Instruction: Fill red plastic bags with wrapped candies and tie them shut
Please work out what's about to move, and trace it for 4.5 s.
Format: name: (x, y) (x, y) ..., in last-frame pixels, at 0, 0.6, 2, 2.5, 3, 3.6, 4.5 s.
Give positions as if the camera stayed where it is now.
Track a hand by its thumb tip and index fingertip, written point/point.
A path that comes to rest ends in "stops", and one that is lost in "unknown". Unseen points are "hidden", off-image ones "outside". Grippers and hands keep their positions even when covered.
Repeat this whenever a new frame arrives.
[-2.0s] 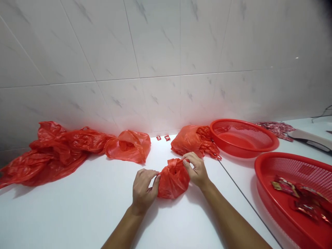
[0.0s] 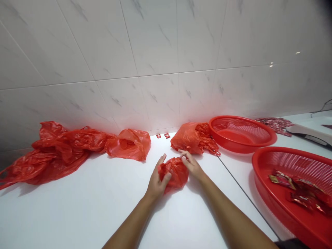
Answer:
filled red plastic bag: (174, 174) (171, 173) (136, 218) hidden hidden hidden hidden
right hand: (182, 157)/(180, 159) (170, 174)/(167, 164) (189, 157)/(185, 157) (184, 164)/(182, 168) (181, 165)/(182, 168) (179, 168)/(178, 171) (179, 165)/(178, 168)

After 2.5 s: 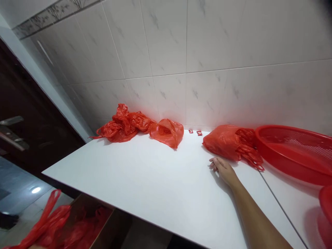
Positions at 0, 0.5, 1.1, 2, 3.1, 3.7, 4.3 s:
red plastic bag: hidden hidden hidden hidden (173, 160) (210, 171) (197, 161)
red bag holding spare bags: (167, 133) (167, 133) (168, 128) (170, 128) (175, 138) (175, 139) (162, 133)
right hand: (214, 159)/(210, 162) (210, 158)/(210, 162) (207, 160)/(205, 163) (208, 159)/(206, 161) (204, 165)/(201, 151) (209, 163)/(204, 159) (212, 160)/(210, 160)

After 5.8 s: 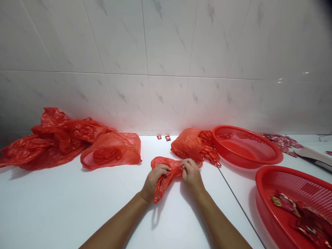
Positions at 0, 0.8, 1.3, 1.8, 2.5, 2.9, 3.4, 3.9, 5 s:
red plastic bag: (169, 173) (176, 163) (171, 166) (169, 170) (175, 182) (172, 178) (174, 180) (179, 180) (176, 176)
left hand: (167, 176)/(168, 178) (172, 197)/(180, 200) (171, 175)/(173, 172) (169, 176)/(163, 167) (173, 195)/(175, 182) (165, 170)/(167, 171) (160, 171)/(164, 168) (174, 178)/(181, 174) (176, 178)/(174, 167)
right hand: (185, 168)/(178, 167) (177, 179)/(186, 163) (175, 181)/(184, 162) (183, 166)/(183, 160) (179, 192)/(177, 167) (180, 182)/(177, 169) (176, 193)/(176, 167) (179, 195)/(176, 171) (177, 184)/(181, 165)

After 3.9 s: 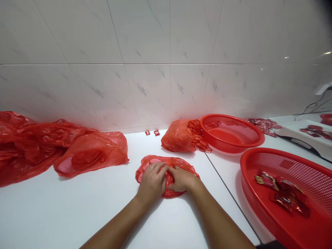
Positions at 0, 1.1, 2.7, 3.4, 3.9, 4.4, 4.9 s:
red plastic bag: (168, 176) (165, 172) (165, 184) (168, 186) (169, 187) (168, 185) (160, 188)
handful of wrapped candies: (284, 191) (284, 191) (284, 191) hidden hidden (299, 146) (168, 162)
left hand: (162, 175)/(169, 169) (164, 175)/(163, 164) (165, 190)/(160, 170) (167, 192)/(162, 173) (167, 193)/(163, 174) (166, 190)/(163, 172) (158, 191)/(156, 173)
right hand: (169, 191)/(165, 167) (166, 180)/(170, 160) (162, 183)/(164, 169) unknown

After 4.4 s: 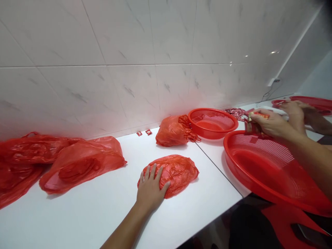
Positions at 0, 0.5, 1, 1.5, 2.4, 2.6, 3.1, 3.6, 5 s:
red plastic bag: (170, 176) (164, 180) (162, 177) (162, 177) (161, 175) (160, 175) (160, 174) (160, 174) (158, 171)
handful of wrapped candies: (258, 124) (170, 154) (164, 167) (168, 161) (170, 167) (167, 170) (167, 168) (163, 171) (162, 170)
left hand: (168, 181)/(162, 167) (161, 184)/(156, 169) (156, 172)/(155, 168) (148, 172)/(148, 167) (162, 183)/(161, 166) (161, 183)/(160, 166) (152, 175)/(155, 169) (144, 168)/(141, 170) (129, 165)/(127, 162)
right hand: (252, 111)/(252, 115) (168, 143)/(168, 146) (163, 154)/(160, 158) (175, 143)/(174, 146) (173, 146)/(171, 149) (166, 158)/(162, 159) (183, 142)/(177, 147) (178, 147)/(175, 146) (178, 145)/(179, 140)

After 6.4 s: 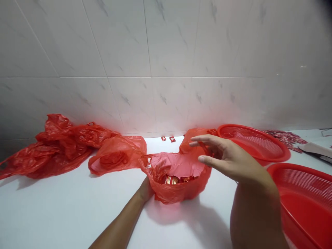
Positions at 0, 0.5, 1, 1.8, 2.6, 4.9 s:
red plastic bag: (176, 178) (183, 178) (189, 176) (187, 168) (190, 177) (188, 173)
handful of wrapped candies: (176, 180) (181, 181) (186, 180) hidden hidden hidden
left hand: (161, 167)/(169, 166) (152, 154)/(164, 156) (182, 153)/(174, 165) (173, 134)/(170, 128) (187, 151)/(183, 151) (172, 142)/(168, 147)
right hand: (200, 159)/(194, 143) (213, 157)/(202, 141) (211, 154)/(205, 137) (204, 138)/(200, 141) (186, 144)/(190, 160) (201, 146)/(204, 153)

